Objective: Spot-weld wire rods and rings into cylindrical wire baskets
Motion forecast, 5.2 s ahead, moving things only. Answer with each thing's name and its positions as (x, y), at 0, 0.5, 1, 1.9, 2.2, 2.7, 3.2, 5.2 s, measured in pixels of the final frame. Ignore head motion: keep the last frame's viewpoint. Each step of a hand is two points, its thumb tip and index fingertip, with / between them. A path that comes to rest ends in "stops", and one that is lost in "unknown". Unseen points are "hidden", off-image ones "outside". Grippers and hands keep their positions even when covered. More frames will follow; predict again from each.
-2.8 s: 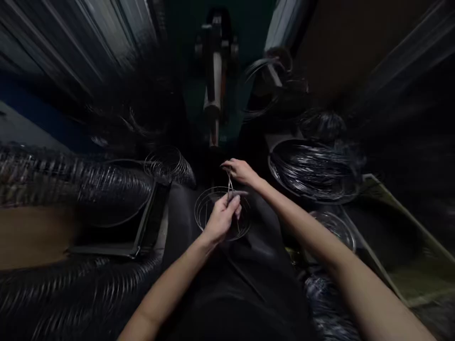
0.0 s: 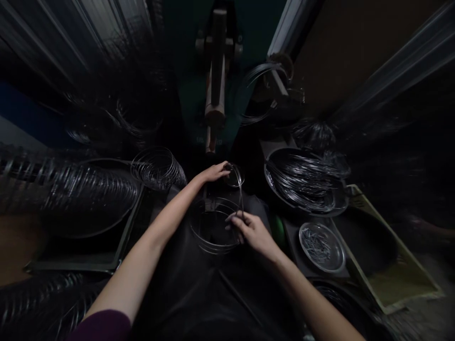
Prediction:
wire basket with arched handle: (219, 220) (219, 219) (224, 219) (214, 170) (216, 168) (213, 166) (212, 167) (208, 167)
left hand: (230, 171)/(233, 168) (221, 175)/(225, 168) (217, 232)/(220, 212) (211, 177)/(202, 159) (209, 172)/(198, 154) (209, 167)/(196, 147) (208, 165)/(197, 142) (195, 161)/(181, 139)
right hand: (234, 216)/(230, 222) (230, 231)/(223, 228) (225, 206)/(227, 204) (217, 137)/(224, 142) (215, 133)/(222, 137) (214, 130)/(221, 134) (215, 128)/(221, 133) (214, 126)/(217, 130)

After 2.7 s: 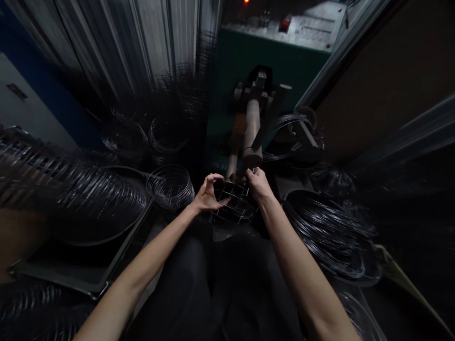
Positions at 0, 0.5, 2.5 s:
left hand: (229, 198)/(222, 177) (229, 196)/(223, 172) (216, 189)/(207, 166)

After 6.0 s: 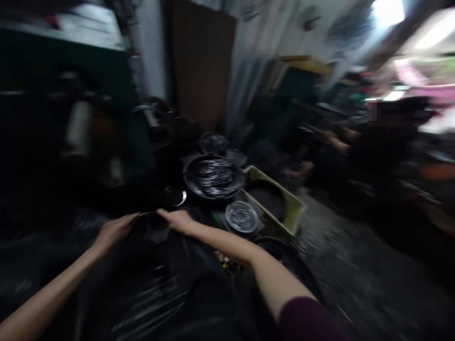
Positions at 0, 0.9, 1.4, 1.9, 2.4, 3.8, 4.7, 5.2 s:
wire basket with arched handle: (146, 284) (148, 275) (139, 263) (141, 254) (139, 255) (132, 261) (141, 243) (134, 234)
right hand: (169, 223)/(160, 212) (152, 204)/(138, 198) (132, 191)/(129, 189) (128, 187)/(126, 184) (128, 187)/(128, 184) (125, 186)/(133, 190) (162, 188)/(164, 194) (174, 196)/(169, 200)

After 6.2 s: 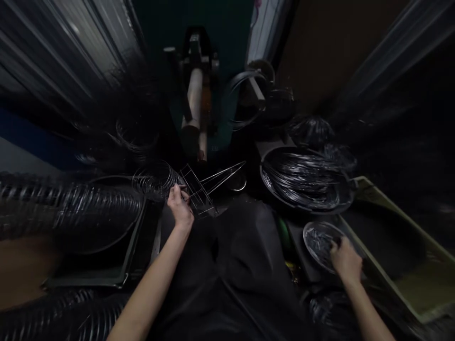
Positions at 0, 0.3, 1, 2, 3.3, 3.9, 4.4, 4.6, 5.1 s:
wire basket with arched handle: (203, 188) (196, 183) (186, 181) (178, 179) (184, 194) (205, 197) (215, 201) (214, 202) (207, 200)
short wire rod: (332, 243) (246, 190) (208, 169) (201, 164) hidden hidden hidden hidden hidden
left hand: (180, 183)/(187, 186) (171, 183)/(179, 186) (160, 180)/(169, 183) (158, 172)/(167, 177) (175, 199)/(183, 198) (165, 206)/(181, 207) (193, 197)/(195, 203) (197, 200)/(199, 205) (193, 203)/(198, 207)
right hand: (334, 241)/(329, 236) (248, 191)/(250, 191) (207, 169)/(212, 171) (202, 164)/(208, 166) (200, 196)/(200, 194) (220, 216)/(217, 216) (288, 224)/(282, 221) (263, 219)/(260, 218) (241, 198)/(242, 202)

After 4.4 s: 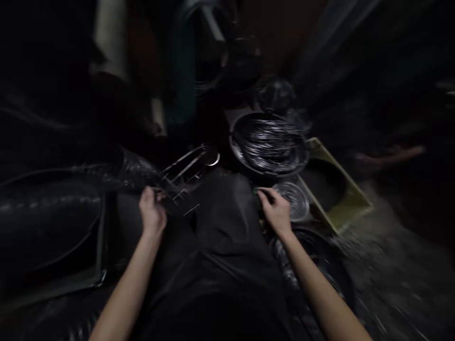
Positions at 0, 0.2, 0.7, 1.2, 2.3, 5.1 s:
wire basket with arched handle: (180, 185) (178, 186) (168, 186) (151, 179) (139, 175) (156, 168)
left hand: (150, 185)/(155, 191) (155, 189)/(161, 193) (150, 193)/(159, 195) (125, 185)/(135, 190) (106, 190)/(122, 191) (121, 176)/(134, 177)
right hand: (253, 193)/(248, 191) (230, 194)/(228, 193) (205, 177)/(208, 181) (284, 207)/(287, 208) (226, 175)/(228, 176) (219, 169)/(222, 172)

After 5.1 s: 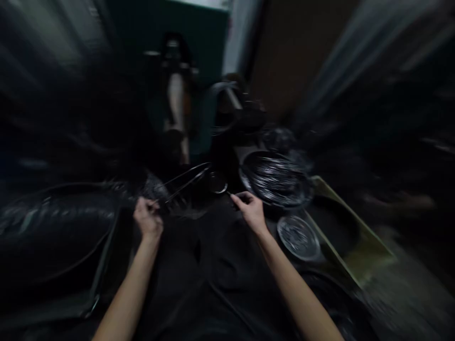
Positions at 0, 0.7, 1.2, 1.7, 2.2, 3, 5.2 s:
wire basket with arched handle: (176, 189) (160, 192) (160, 192) (157, 192) (161, 194) (160, 193) hidden
short wire rod: (229, 193) (182, 173) (182, 171) (180, 169) (182, 170) hidden hidden
left hand: (149, 194)/(158, 195) (130, 201)/(141, 209) (125, 198)/(136, 208) (127, 197)/(137, 206) stops
right hand: (231, 194)/(232, 198) (181, 174)/(188, 176) (181, 173)/(186, 173) (182, 174)/(185, 173) (183, 172)/(183, 170) (220, 195)/(222, 193) unknown

